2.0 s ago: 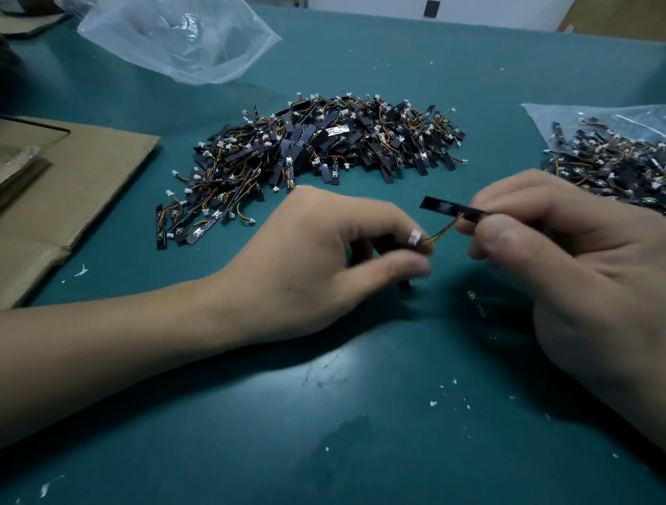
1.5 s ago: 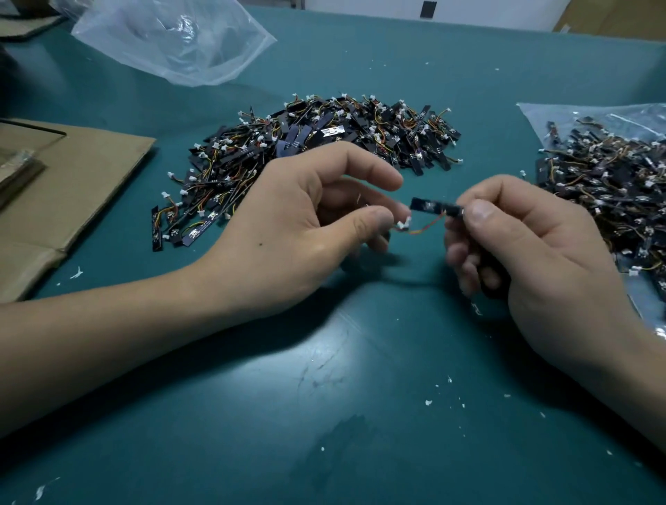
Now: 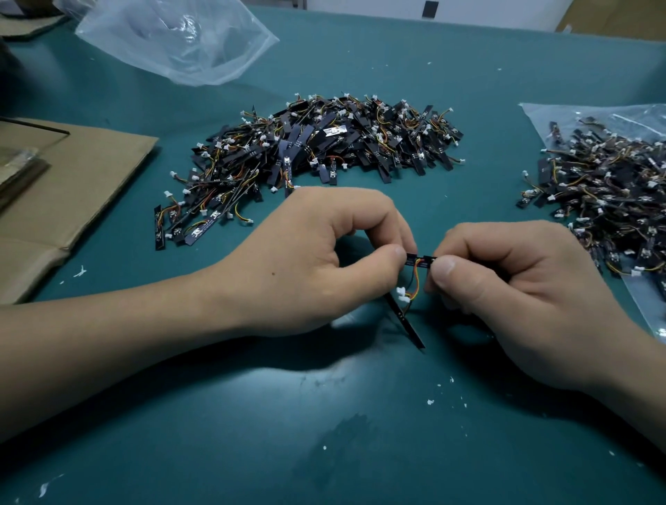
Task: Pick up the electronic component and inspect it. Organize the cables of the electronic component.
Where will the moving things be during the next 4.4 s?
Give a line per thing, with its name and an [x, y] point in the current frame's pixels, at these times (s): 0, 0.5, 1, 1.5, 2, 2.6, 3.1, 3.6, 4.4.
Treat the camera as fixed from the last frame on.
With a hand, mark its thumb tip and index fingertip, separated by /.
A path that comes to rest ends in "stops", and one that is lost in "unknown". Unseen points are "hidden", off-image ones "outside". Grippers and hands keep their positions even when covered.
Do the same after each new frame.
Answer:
black circuit strip with wires: [420, 261] [419, 265] [415, 266] [645, 94] [592, 212] stops
black circuit strip with wires: hidden hidden hidden hidden hidden hidden [399, 265] [413, 246] [408, 232]
left hand: [396, 249]/[395, 265] [396, 249]/[399, 266] [391, 248]/[396, 265] [371, 185]/[396, 183] [387, 250]/[385, 200] [388, 258]/[397, 242] [386, 246]/[389, 248] [405, 233]/[406, 221] [391, 226]/[373, 259]
right hand: [441, 262]/[440, 298] [437, 264]/[442, 305] [434, 265]/[444, 306] [548, 167]/[506, 144] [422, 260]/[403, 272] [421, 264]/[402, 275] [412, 256]/[403, 227] [419, 254]/[415, 258] [459, 207]/[464, 229]

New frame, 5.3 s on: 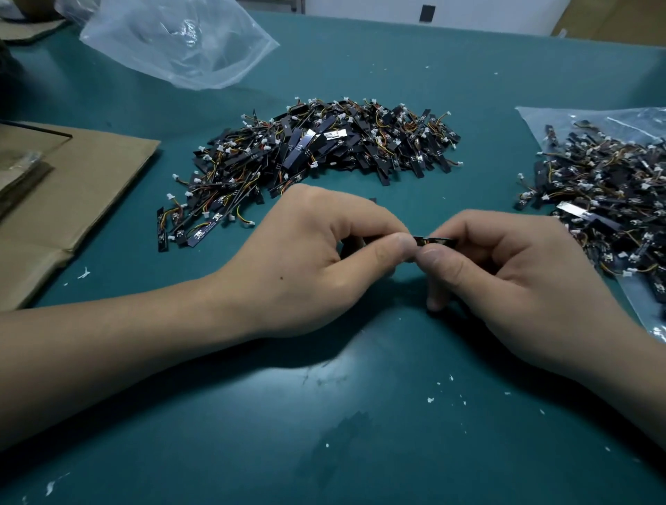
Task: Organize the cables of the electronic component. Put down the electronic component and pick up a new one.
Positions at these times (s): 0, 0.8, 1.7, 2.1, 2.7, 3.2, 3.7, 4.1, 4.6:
black circuit strip with wires: [425, 242] [420, 256] [420, 269] [421, 296] hidden hidden hidden hidden hidden
black circuit strip with wires: [373, 202] [373, 202] [373, 202] [373, 202] [392, 231] [420, 243] [415, 263] [414, 271] [416, 279]
left hand: [403, 235]/[405, 257] [401, 249]/[397, 279] [402, 262]/[391, 294] [397, 269]/[380, 298] [381, 244]/[398, 240] [398, 241]/[403, 229] [395, 260]/[380, 282] [393, 260]/[375, 278] [393, 266]/[375, 282]
right hand: [420, 253]/[420, 268] [437, 252]/[425, 281] [434, 270]/[453, 303] [428, 307]/[476, 334] [438, 252]/[421, 257] [437, 243]/[428, 274] [433, 260]/[425, 294] [424, 268]/[433, 313] [417, 276]/[434, 320]

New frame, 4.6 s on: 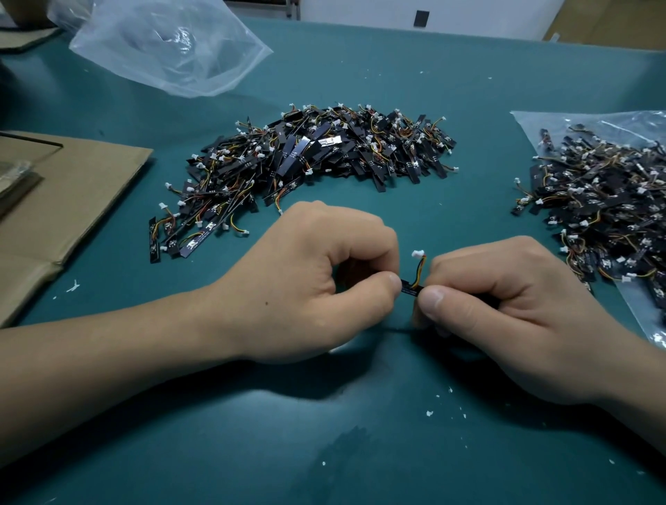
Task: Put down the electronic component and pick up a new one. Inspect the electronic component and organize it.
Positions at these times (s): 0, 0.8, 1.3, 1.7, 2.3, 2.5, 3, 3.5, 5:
black circuit strip with wires: hidden hidden hidden hidden hidden hidden hidden [387, 255] [425, 250]
left hand: [388, 275]/[371, 292] [397, 271]/[372, 287] [378, 236]/[355, 190] [374, 238]/[335, 210] [373, 244]/[361, 169] [368, 236]/[340, 167] [375, 253]/[377, 172] [371, 236]/[377, 232] [404, 252]/[398, 252]
right hand: [413, 285]/[431, 330] [425, 295]/[472, 336] [442, 250]/[417, 229] [414, 287]/[395, 292] [407, 294]/[390, 300] [406, 298]/[389, 302] [407, 293]/[390, 300] [414, 283]/[403, 288] [444, 258]/[444, 274]

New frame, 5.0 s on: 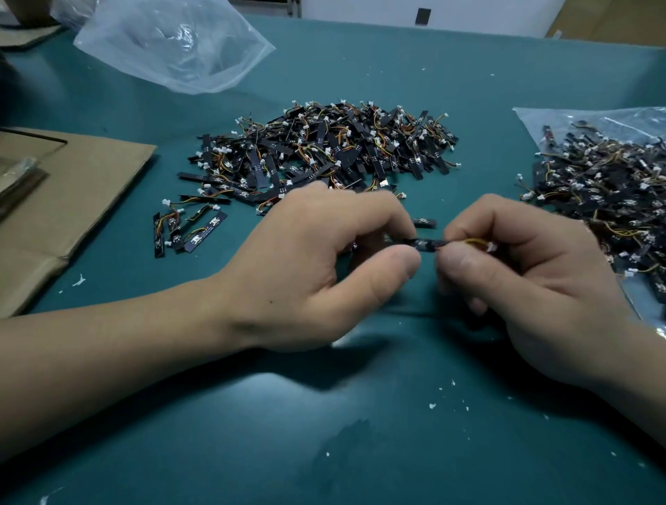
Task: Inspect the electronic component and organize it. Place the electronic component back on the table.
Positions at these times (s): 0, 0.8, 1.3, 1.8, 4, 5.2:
black circuit strip with wires: [429, 245] [428, 275] [429, 281] [431, 278] [419, 305] hidden
left hand: [409, 246]/[402, 247] [404, 263]/[386, 277] [407, 266]/[389, 283] [404, 271]/[381, 281] [406, 272]/[392, 281] [419, 243]/[421, 235]
right hand: [448, 252]/[448, 268] [434, 272]/[427, 309] [436, 277]/[432, 314] [439, 271]/[426, 313] [431, 304]/[469, 342] [438, 245]/[436, 281]

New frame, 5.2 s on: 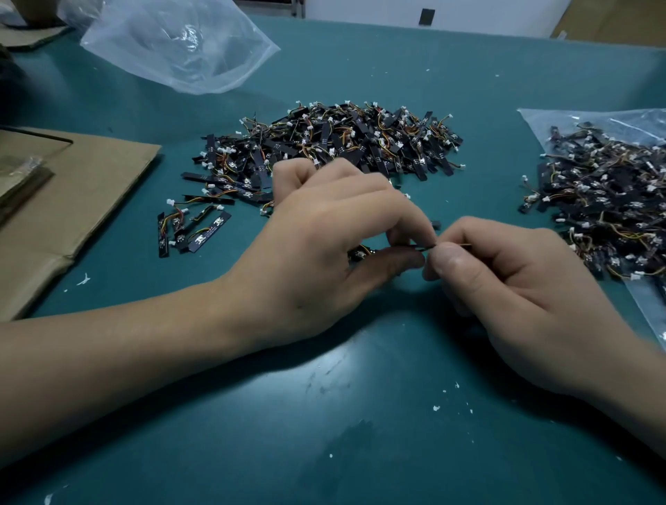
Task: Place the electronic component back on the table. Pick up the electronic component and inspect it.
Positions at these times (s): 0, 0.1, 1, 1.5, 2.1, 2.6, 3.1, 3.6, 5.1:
black circuit strip with wires: [427, 248] [426, 250] [434, 269] [433, 278] [430, 280] [438, 275] [441, 275] [432, 296] hidden
left hand: [423, 243]/[425, 236] [426, 253]/[424, 234] [420, 261]/[389, 285] [416, 260]/[383, 287] [417, 268]/[382, 288] [411, 260]/[396, 278] [422, 258]/[406, 280] [406, 280]/[386, 297] [421, 247]/[422, 241]
right hand: [442, 246]/[440, 282] [451, 243]/[440, 282] [453, 255]/[429, 298] [446, 263]/[428, 307] [444, 261]/[437, 315] [464, 258]/[472, 321] [458, 260]/[458, 323] [447, 282]/[441, 333] [436, 251]/[440, 293]

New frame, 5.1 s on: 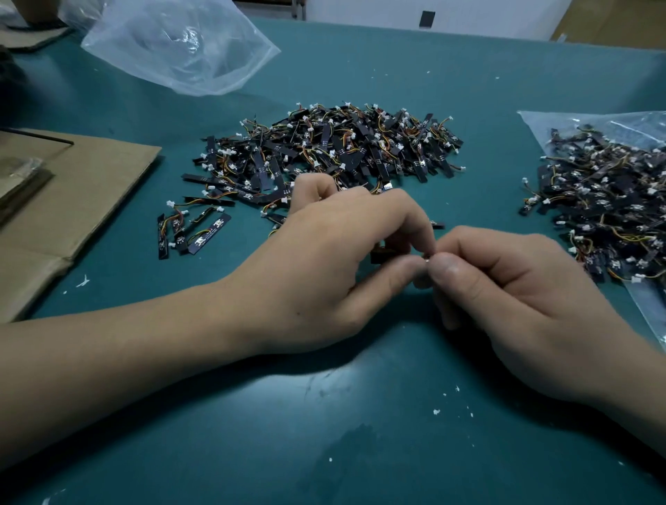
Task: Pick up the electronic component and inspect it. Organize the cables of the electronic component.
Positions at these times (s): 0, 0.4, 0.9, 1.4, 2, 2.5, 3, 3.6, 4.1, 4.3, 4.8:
black circuit strip with wires: [427, 259] [426, 263] [431, 267] [433, 264] [438, 284] [436, 274] [432, 266] [432, 265] [426, 310] [430, 306] [585, 147]
left hand: [421, 250]/[422, 244] [410, 243]/[406, 272] [416, 239]/[411, 275] [417, 251]/[415, 272] [420, 266]/[415, 287] [419, 258]/[416, 280] [413, 249]/[417, 273] [412, 252]/[411, 272] [410, 289]/[393, 310] [414, 283]/[402, 304] [390, 220]/[417, 192]
right hand: [436, 254]/[440, 296] [434, 262]/[421, 296] [442, 262]/[420, 292] [447, 259]/[426, 291] [455, 272]/[451, 322] [453, 267]/[450, 311] [455, 258]/[436, 295] [451, 262]/[434, 297] [429, 301]/[459, 350] [434, 300]/[456, 349] [532, 194]/[502, 233]

